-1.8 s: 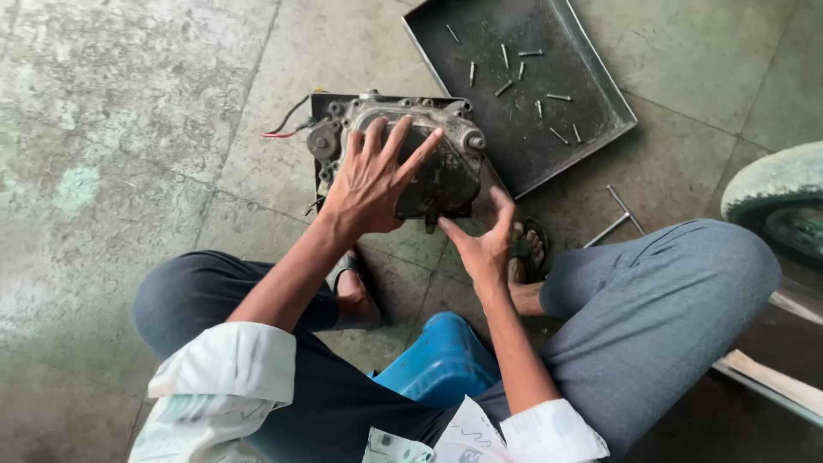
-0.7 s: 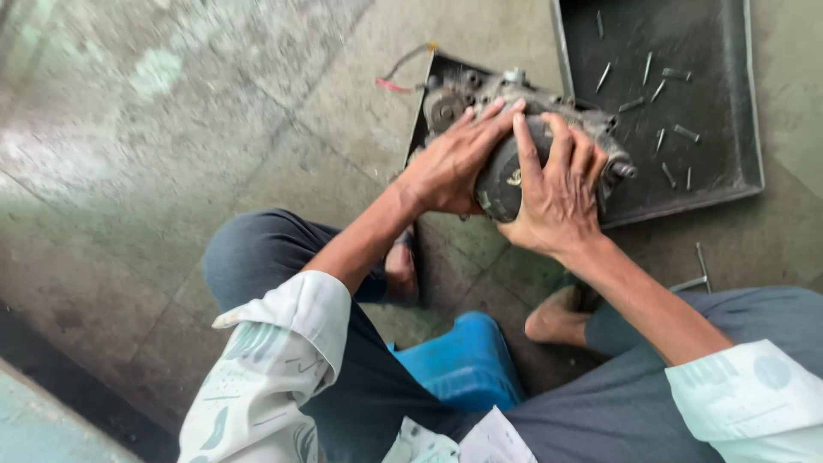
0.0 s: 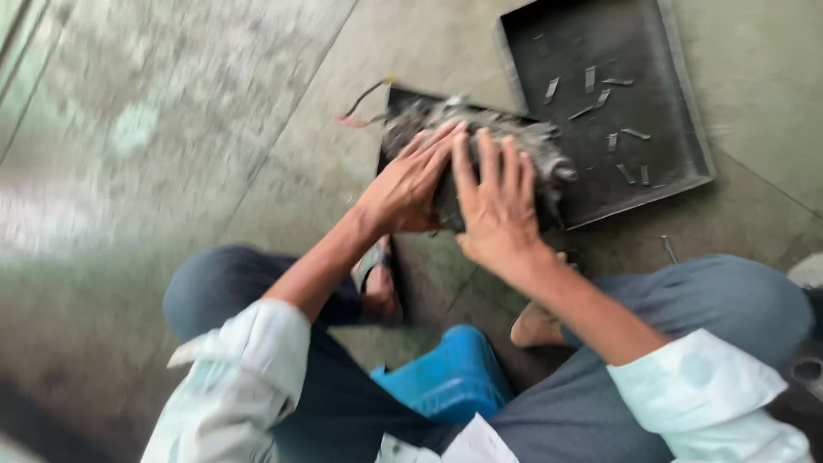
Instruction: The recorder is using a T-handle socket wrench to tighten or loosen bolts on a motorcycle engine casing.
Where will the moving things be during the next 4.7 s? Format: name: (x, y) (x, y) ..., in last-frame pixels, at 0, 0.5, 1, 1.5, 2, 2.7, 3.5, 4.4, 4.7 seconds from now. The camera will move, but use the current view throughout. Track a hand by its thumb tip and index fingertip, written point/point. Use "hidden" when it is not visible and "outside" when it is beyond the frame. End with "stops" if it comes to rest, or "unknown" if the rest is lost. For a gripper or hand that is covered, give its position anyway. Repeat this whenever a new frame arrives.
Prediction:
metal T-handle socket wrench: (670, 252) (670, 252) (735, 317) outside (711, 206) (628, 209) (654, 230) (647, 233) (663, 228)
left hand: (436, 224)/(463, 133) (453, 230)/(510, 143) (435, 220)/(505, 146) (455, 219)/(524, 140) (472, 218)/(542, 131) (474, 221)/(540, 133) (475, 215)/(539, 132) (471, 212)/(538, 132) (480, 206)/(540, 129)
right hand: (461, 234)/(462, 135) (727, 359)/(719, 351) (638, 324)/(629, 323) (718, 443)/(705, 444) (633, 305)/(679, 273) (599, 303)/(623, 270) (613, 308)/(640, 290) stops

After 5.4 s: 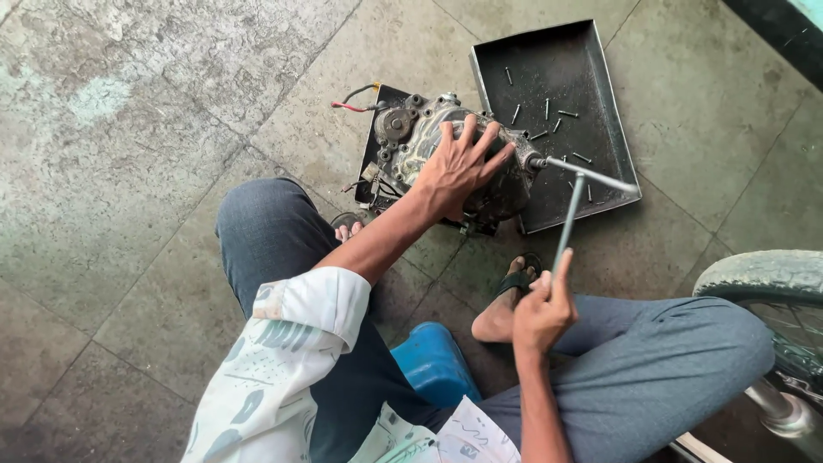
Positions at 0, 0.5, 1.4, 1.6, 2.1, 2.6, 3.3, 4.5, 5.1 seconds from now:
metal T-handle socket wrench: (572, 208) (577, 214) (571, 211) (613, 227) (577, 210) (562, 213) (607, 232) (577, 195) (615, 220)
right hand: (544, 278)/(567, 252) (558, 282)/(587, 261) (557, 281)/(582, 256) (558, 281)/(588, 261) (542, 275)/(563, 249) (534, 276)/(556, 251) (573, 286)/(555, 284) (561, 261)/(579, 237) (574, 280)/(600, 261)

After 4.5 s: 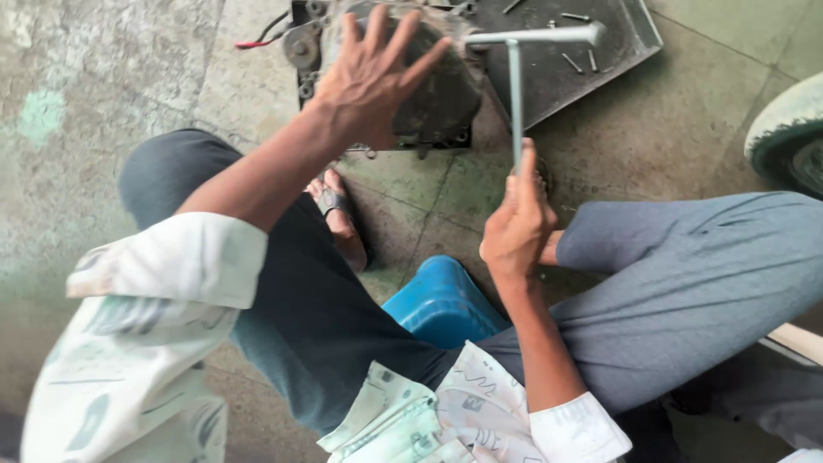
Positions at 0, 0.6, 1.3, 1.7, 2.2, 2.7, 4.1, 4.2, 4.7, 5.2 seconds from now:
metal T-handle socket wrench: (516, 87) (573, 109) (523, 114) (574, 130) (510, 111) (522, 125) (573, 115) (502, 113) (561, 124) (535, 110)
left hand: (383, 143)/(446, 35) (389, 142)/(445, 38) (390, 143)/(441, 52) stops
right hand: (515, 179)/(528, 143) (535, 200)/(566, 168) (494, 193)/(513, 166) (525, 206)/(552, 178) (493, 196)/(514, 168) (510, 201)/(542, 171) (522, 205)/(550, 170) (500, 198)/(517, 168) (518, 203)/(546, 171) (498, 193)/(514, 159)

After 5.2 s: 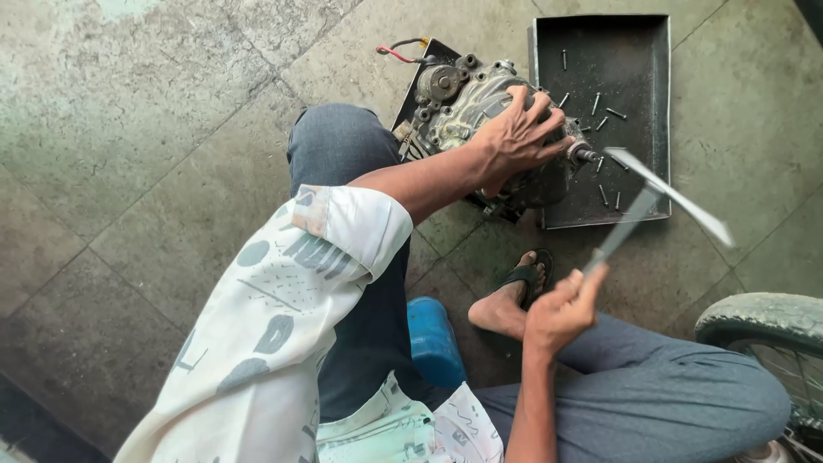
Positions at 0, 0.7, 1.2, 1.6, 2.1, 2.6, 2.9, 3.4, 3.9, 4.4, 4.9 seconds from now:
metal T-handle socket wrench: (630, 219) (630, 216) (660, 240) (637, 218) (642, 231) (614, 208) (607, 204) (644, 222) (613, 204) (613, 206) (669, 238)
right hand: (570, 268)/(592, 247) (589, 281)/(620, 266) (590, 281)/(621, 266) (588, 279)/(616, 262) (573, 272)/(600, 253) (578, 274)/(606, 255) (573, 270)/(599, 250) (583, 275)/(609, 254) (570, 263)/(590, 248) (578, 269)/(601, 247) (594, 281)/(620, 264)

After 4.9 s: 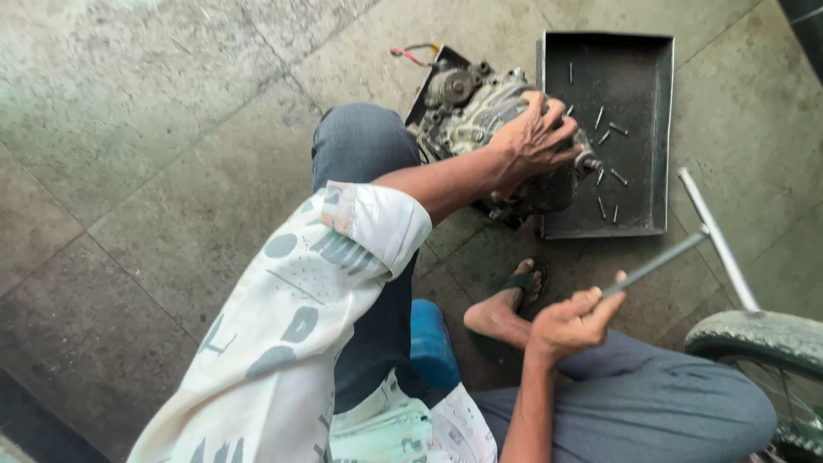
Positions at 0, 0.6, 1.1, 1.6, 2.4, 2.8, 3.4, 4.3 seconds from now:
metal T-handle socket wrench: (669, 255) (669, 258) (609, 226) (680, 273) (606, 226) (602, 226) (614, 233) (624, 239)
left hand: (492, 191)/(581, 146) (494, 198)/(581, 154) (487, 198)/(579, 153) (490, 188)/(575, 145) (488, 199)/(576, 157) (488, 197)/(577, 155) (480, 203)/(572, 157) (478, 204)/(570, 161)
right hand: (595, 293)/(621, 277) (584, 289)/(609, 267) (573, 279)/(588, 257) (596, 301)/(617, 284) (563, 281)/(574, 260) (557, 280)/(568, 259) (561, 282)/(575, 260) (562, 285)/(576, 265)

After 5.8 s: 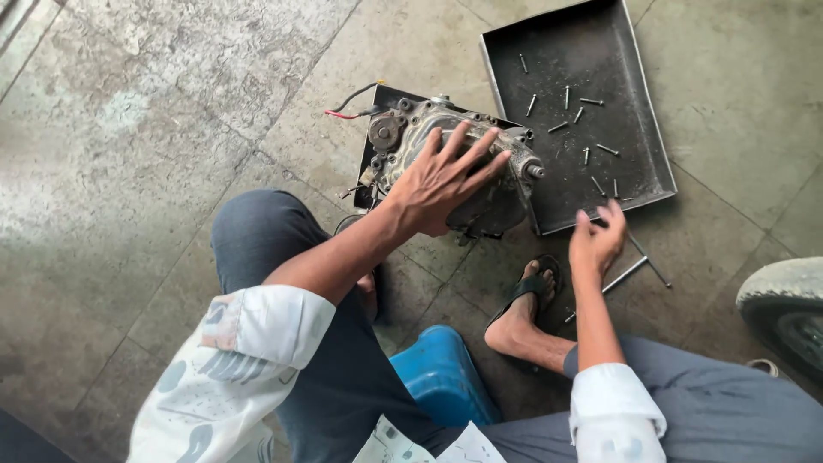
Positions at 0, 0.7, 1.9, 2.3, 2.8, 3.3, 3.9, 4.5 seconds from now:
metal T-handle socket wrench: (622, 277) (622, 277) (622, 277) (622, 277) (622, 277) (614, 284) (654, 261) (607, 229)
left hand: (437, 231)/(508, 152) (465, 245)/(499, 151) (463, 233)/(492, 144) (456, 231)/(492, 150) (440, 231)/(508, 163) (461, 228)/(517, 155) (460, 221)/(528, 157) (455, 227)/(525, 156)
right hand: (582, 217)/(613, 203) (462, 239)/(511, 155) (482, 237)/(502, 155) (481, 235)/(495, 156) (489, 262)/(523, 177) (579, 290)/(601, 299) (618, 273)/(619, 277) (566, 294)/(592, 265)

